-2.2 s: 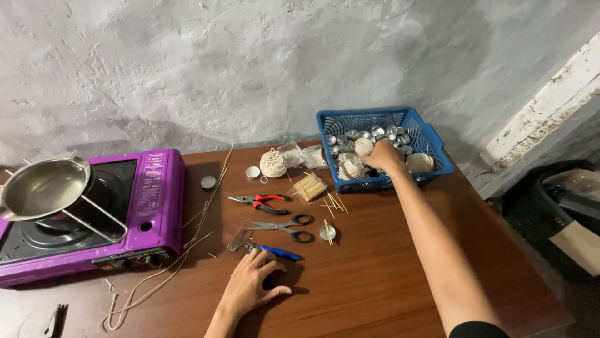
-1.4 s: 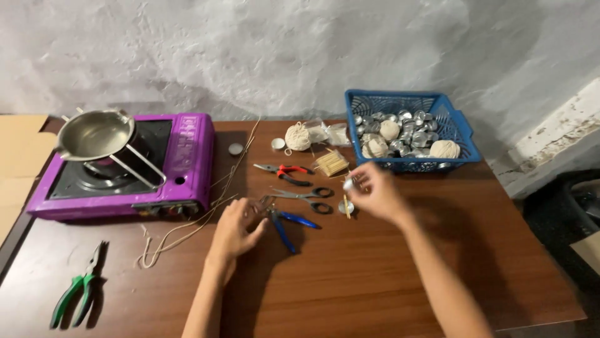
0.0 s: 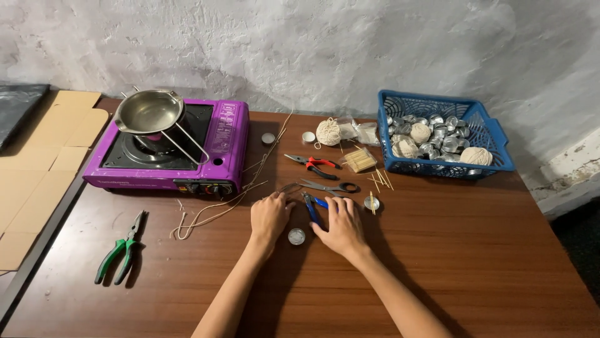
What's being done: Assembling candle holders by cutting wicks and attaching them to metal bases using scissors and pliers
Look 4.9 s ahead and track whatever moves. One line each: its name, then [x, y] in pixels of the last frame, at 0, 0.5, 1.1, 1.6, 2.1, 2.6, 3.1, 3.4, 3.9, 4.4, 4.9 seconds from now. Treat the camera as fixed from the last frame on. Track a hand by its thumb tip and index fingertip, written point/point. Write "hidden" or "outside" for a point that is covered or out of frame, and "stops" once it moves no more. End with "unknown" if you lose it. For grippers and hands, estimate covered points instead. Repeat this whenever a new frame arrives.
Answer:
blue-handled wire cutters: [314, 207] [314, 210] [318, 210] [331, 202] [319, 214] [318, 214] [318, 213] [317, 212] stops
left hand: [293, 207]/[283, 203] [290, 205]/[282, 206] [298, 191]/[298, 188] [292, 192]/[290, 190] [300, 195]/[298, 195] [297, 194]/[297, 194] [299, 196]/[298, 196] [301, 196]/[300, 195] [303, 198]/[302, 196] [304, 202]/[304, 199] [303, 202]/[302, 201]
right hand: [313, 226]/[326, 200] [318, 228]/[326, 202] [318, 226]/[330, 203] [329, 209]/[329, 194] [322, 215]/[316, 219] [320, 215]/[315, 221] [320, 217]/[316, 220] [319, 217]/[315, 218] [317, 216]/[320, 211] stops

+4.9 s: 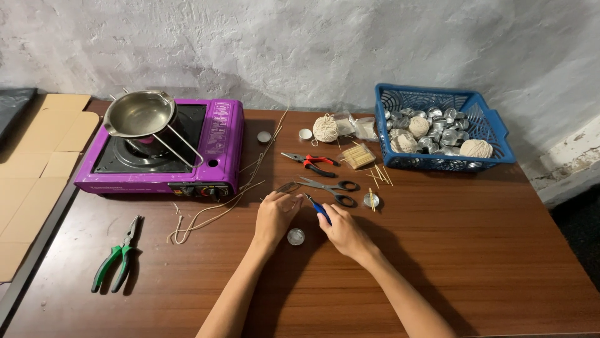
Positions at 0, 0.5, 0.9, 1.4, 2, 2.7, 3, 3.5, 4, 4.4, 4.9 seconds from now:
blue-handled wire cutters: [319, 208] [318, 207] [320, 204] [315, 216] [316, 219] [320, 222] stops
left hand: [301, 202]/[300, 201] [300, 200]/[300, 200] [290, 200]/[293, 198] [293, 196]/[291, 191] [289, 196]/[289, 192] [281, 193]/[282, 189] [284, 194]/[284, 191] [287, 196]/[287, 192] [286, 196]/[286, 192] [288, 195]/[288, 192] [309, 205]/[310, 202]
right hand: [317, 215]/[321, 207] [316, 213]/[319, 208] [319, 211]/[323, 204] [316, 224]/[321, 208] [316, 228]/[322, 209] [320, 221]/[328, 207] [345, 170]/[345, 165] [344, 158]/[343, 159] [346, 154]/[347, 160] [335, 157]/[339, 156] [317, 193]/[316, 191]

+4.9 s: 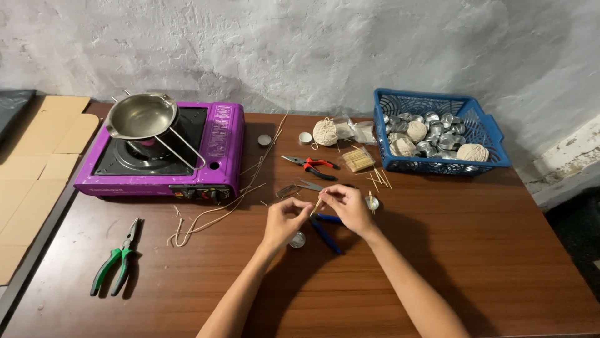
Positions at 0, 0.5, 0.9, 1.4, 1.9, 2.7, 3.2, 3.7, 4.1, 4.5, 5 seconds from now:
left hand: [312, 207]/[312, 205] [321, 209]/[321, 204] [320, 209]/[320, 204] [319, 208]/[319, 201] [322, 211]/[323, 205] [320, 213]/[319, 207] [321, 215]/[319, 211] [312, 211]/[311, 210] [315, 210]/[315, 209] [319, 209]/[317, 209] [324, 214]/[322, 205]
right hand: [320, 195]/[318, 193] [317, 204]/[319, 201] [320, 200]/[318, 198] [324, 207]/[321, 200] [322, 210]/[320, 203] [323, 209]/[318, 208] [327, 204]/[324, 205] [319, 211]/[319, 212] [319, 208]/[318, 211] [322, 203]/[320, 205] [325, 201]/[323, 201]

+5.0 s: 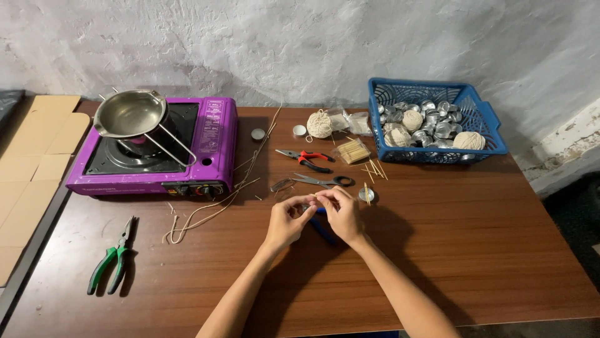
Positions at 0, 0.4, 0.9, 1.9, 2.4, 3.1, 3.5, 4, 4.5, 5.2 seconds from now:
pair of wooden toothpicks: [314, 196] [312, 197] [312, 199] [310, 200] [309, 199] [308, 207] stops
left hand: [317, 209]/[315, 199] [309, 199]/[315, 198] [312, 202]/[312, 202] [312, 201]/[310, 202] [309, 208]/[296, 202] [304, 202]/[299, 193] [308, 207]/[306, 204] [304, 206]/[306, 211] [302, 208]/[305, 204] [309, 208]/[306, 204]
right hand: [317, 195]/[315, 195] [316, 197]/[313, 197] [314, 201]/[314, 197] [313, 200]/[310, 199] [316, 197]/[312, 198] [312, 204]/[311, 206] [311, 204]/[309, 205] [307, 207]/[307, 209] [307, 211]/[306, 213] [313, 204]/[311, 204]

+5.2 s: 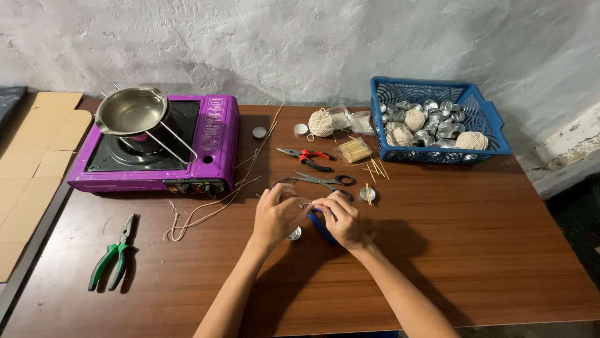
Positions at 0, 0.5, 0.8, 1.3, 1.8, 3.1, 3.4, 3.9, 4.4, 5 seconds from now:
red and black needle-nose pliers: [306, 156] [306, 156] [306, 156] [306, 156] [306, 156] [306, 156] [302, 157] [323, 171] [323, 210] [321, 212]
pair of wooden toothpicks: [309, 205] [313, 202] [312, 198] [311, 202] [309, 204] [293, 194] [288, 186] [287, 182] [304, 191] [306, 191]
left hand: [310, 206]/[307, 203] [313, 206]/[312, 204] [312, 204]/[313, 199] [310, 204]/[309, 201] [310, 203]/[306, 201] [293, 192]/[291, 193] [292, 191]/[292, 189] [282, 189]/[280, 174] [299, 198]/[292, 183] [300, 197]/[294, 185]
right hand: [314, 202]/[311, 203] [317, 201]/[315, 202] [317, 197]/[315, 198] [314, 199]/[310, 199] [313, 202]/[308, 202] [317, 169]/[320, 160] [307, 167]/[313, 160] [331, 181]/[336, 189] [329, 218]/[334, 227] [325, 221]/[330, 229]

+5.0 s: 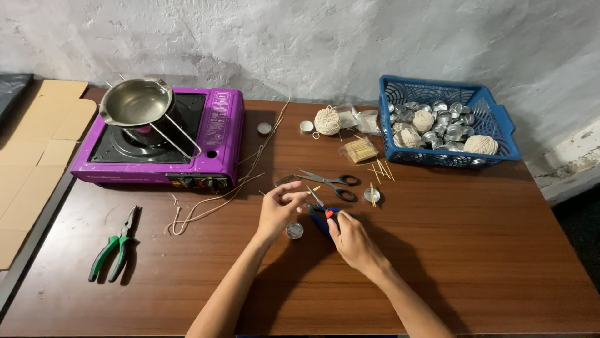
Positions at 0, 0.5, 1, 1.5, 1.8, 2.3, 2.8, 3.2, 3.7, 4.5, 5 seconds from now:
left hand: [306, 196]/[300, 184] [309, 193]/[310, 191] [312, 192]/[312, 190] [313, 191]/[313, 189] [314, 191]/[314, 190] [306, 188]/[308, 189] [305, 190]/[307, 200] [311, 191]/[311, 195] [313, 191]/[313, 194] [315, 192]/[314, 193] [310, 193]/[310, 200]

